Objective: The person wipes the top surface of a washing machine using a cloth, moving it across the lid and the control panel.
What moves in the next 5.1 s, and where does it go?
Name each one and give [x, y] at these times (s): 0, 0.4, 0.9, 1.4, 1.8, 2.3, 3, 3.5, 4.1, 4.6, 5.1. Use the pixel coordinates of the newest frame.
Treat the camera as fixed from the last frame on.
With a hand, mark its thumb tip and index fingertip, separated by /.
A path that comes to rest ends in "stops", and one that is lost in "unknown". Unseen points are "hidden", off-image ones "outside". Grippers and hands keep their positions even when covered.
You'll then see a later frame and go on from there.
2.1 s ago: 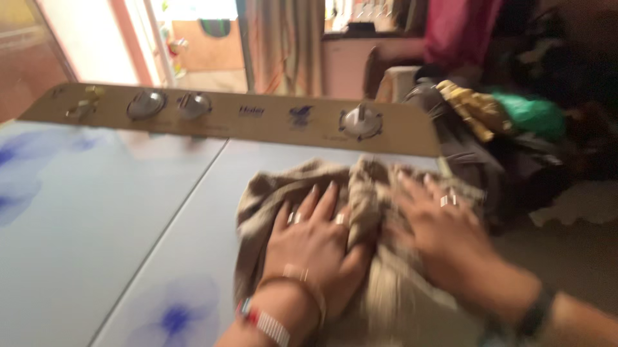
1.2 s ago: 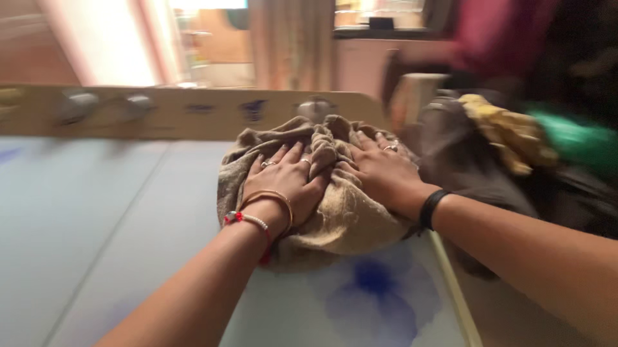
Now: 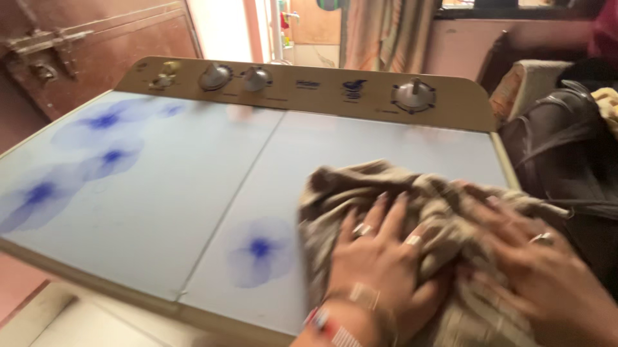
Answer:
beige cleaning cloth: [430, 255] [236, 213] [75, 231] [129, 151] [101, 188] [85, 201] [82, 205] [141, 156] [118, 211] [72, 207] [181, 227]
left hand: [438, 282]/[422, 229] [216, 199]/[204, 173] [47, 223]/[49, 201] [104, 142]/[96, 134] [79, 178]/[83, 177] [64, 187]/[75, 174] [66, 184]/[68, 177] [124, 147]/[124, 136] [87, 198]/[98, 156] [64, 216]/[68, 177] [135, 218]/[170, 194]
right hand: [460, 275]/[454, 212] [232, 196]/[245, 163] [58, 220]/[70, 178] [106, 135]/[113, 113] [91, 168]/[108, 145] [74, 175]/[92, 149] [69, 182]/[89, 155] [113, 143]/[130, 124] [139, 200]/[171, 166] [52, 205]/[86, 173] [198, 219]/[234, 180]

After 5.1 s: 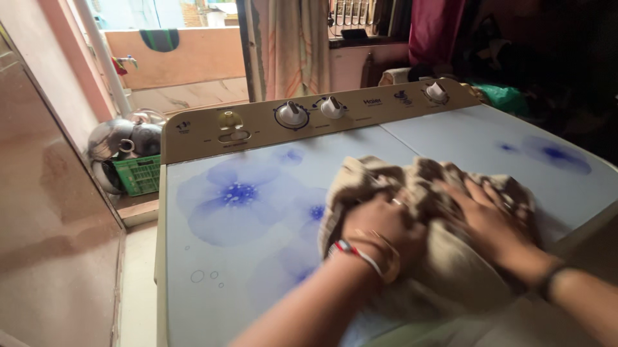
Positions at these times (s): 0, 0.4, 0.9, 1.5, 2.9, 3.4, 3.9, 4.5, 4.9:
beige cleaning cloth: [430, 231] [290, 207] [282, 232] [233, 142] [300, 150] [306, 172] [339, 189] [380, 186] [361, 141]
left hand: [423, 227]/[405, 205] [291, 201]/[273, 183] [284, 229]/[260, 220] [239, 137]/[230, 120] [298, 141]/[282, 109] [308, 165]/[296, 145] [350, 211]/[327, 160] [413, 205]/[376, 153] [408, 156]/[362, 118]
right hand: [433, 221]/[435, 182] [302, 191]/[309, 162] [289, 214]/[288, 177] [246, 136]/[248, 108] [300, 135]/[314, 114] [316, 157]/[326, 135] [375, 177]/[395, 153] [397, 163]/[406, 120] [373, 130]/[371, 102]

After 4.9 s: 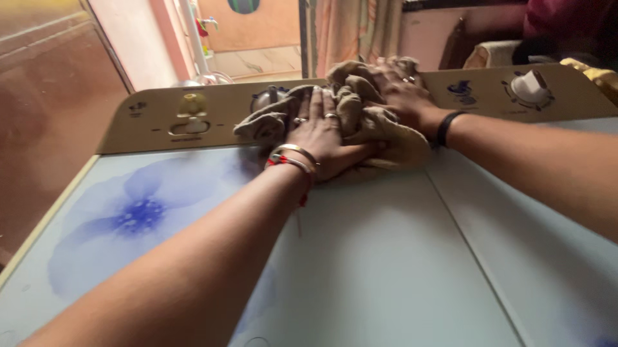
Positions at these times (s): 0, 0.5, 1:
beige cleaning cloth: [343, 123] [358, 133] [425, 129]
left hand: [381, 151]/[335, 92] [412, 156]/[358, 105] [468, 160]/[423, 105]
right hand: [370, 109]/[376, 71] [376, 112]/[373, 73] [455, 120]/[467, 91]

